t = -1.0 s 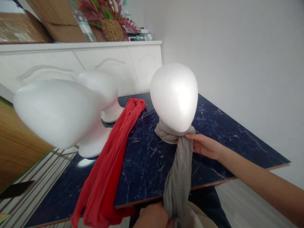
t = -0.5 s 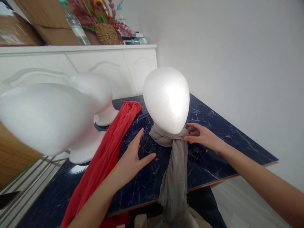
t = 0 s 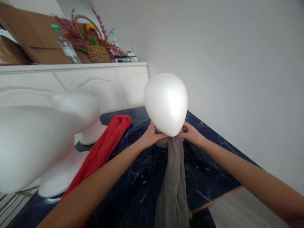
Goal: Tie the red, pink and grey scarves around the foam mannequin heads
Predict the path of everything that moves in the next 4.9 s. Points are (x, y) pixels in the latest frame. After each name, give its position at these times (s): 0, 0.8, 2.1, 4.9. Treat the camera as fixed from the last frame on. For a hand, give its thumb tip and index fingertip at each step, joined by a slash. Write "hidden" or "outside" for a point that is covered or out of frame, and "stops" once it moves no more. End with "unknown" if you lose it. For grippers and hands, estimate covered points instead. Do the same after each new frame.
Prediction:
white foam mannequin head: (166, 108) (178, 93) stops
grey scarf: (175, 161) (189, 135) (189, 114) (182, 113)
left hand: (170, 135)/(162, 116) (178, 110)/(170, 103) (180, 114)/(170, 104) (131, 132)/(134, 122)
right hand: (175, 134)/(173, 121) (182, 108)/(182, 103) (196, 114)/(198, 114) (169, 125)/(169, 117)

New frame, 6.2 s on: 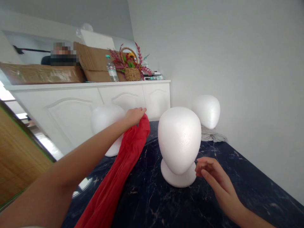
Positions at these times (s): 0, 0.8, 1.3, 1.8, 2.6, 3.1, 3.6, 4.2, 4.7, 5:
pink scarf: (121, 165) (66, 182) outside (166, 77) (152, 157) (171, 184) (172, 178) stops

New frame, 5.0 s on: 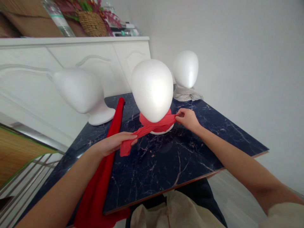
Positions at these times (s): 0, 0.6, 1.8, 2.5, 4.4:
white foam mannequin head: (152, 94) (152, 94) (156, 93) (199, 77) (202, 82)
white foam mannequin head: (83, 94) (83, 94) (83, 94) (83, 94) (76, 72)
pink scarf: (153, 127) (157, 132) (164, 134) (207, 113) (210, 113)
left hand: (140, 136)/(134, 145) (159, 152)/(163, 156) (152, 126)/(145, 107) (198, 104)/(187, 89) (116, 106)/(106, 99)
right hand: (177, 119)/(176, 119) (159, 129)/(155, 139) (174, 118)/(177, 108) (208, 97)/(201, 91) (182, 140)/(183, 125)

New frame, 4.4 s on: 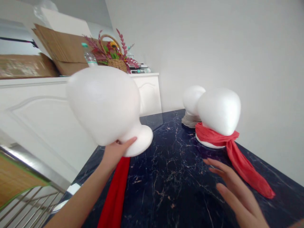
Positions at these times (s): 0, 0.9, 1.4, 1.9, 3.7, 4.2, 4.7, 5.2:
white foam mannequin head: (107, 109) (173, 139) stops
red scarf: (115, 193) (115, 193) (119, 174) hidden (137, 129) (138, 158) (139, 165) (141, 173)
left hand: (134, 137)/(124, 130) (171, 180)/(164, 153) (131, 133)/(126, 131) unknown
right hand: (218, 188)/(211, 165) (193, 152)/(183, 141) (203, 148)/(195, 139) (203, 145)/(198, 137) (181, 120)/(180, 118) (193, 142)/(197, 149) (204, 154)/(207, 155) (201, 162)/(206, 164)

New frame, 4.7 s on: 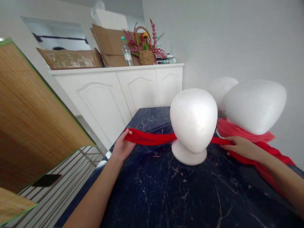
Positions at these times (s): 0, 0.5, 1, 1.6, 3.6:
red scarf: (161, 139) (163, 144) (183, 156) (193, 156) (182, 171)
left hand: (130, 130)/(130, 133) (146, 140)/(146, 128) (186, 168)/(190, 159) (194, 161)/(195, 159) (165, 185)/(164, 184)
right hand: (221, 147)/(226, 149) (218, 152)/(222, 156) (204, 153)/(203, 153) (191, 164)/(189, 157) (212, 145)/(208, 143)

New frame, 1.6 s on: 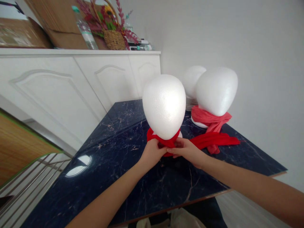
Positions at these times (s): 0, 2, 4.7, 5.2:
red scarf: (167, 143) (158, 159) (176, 160) (174, 159)
left hand: (170, 148)/(171, 146) (139, 176)/(140, 175) (145, 173)/(138, 154) (166, 143)/(163, 130)
right hand: (165, 151)/(164, 144) (185, 131)/(183, 130) (188, 143)/(192, 137) (179, 143)/(172, 124)

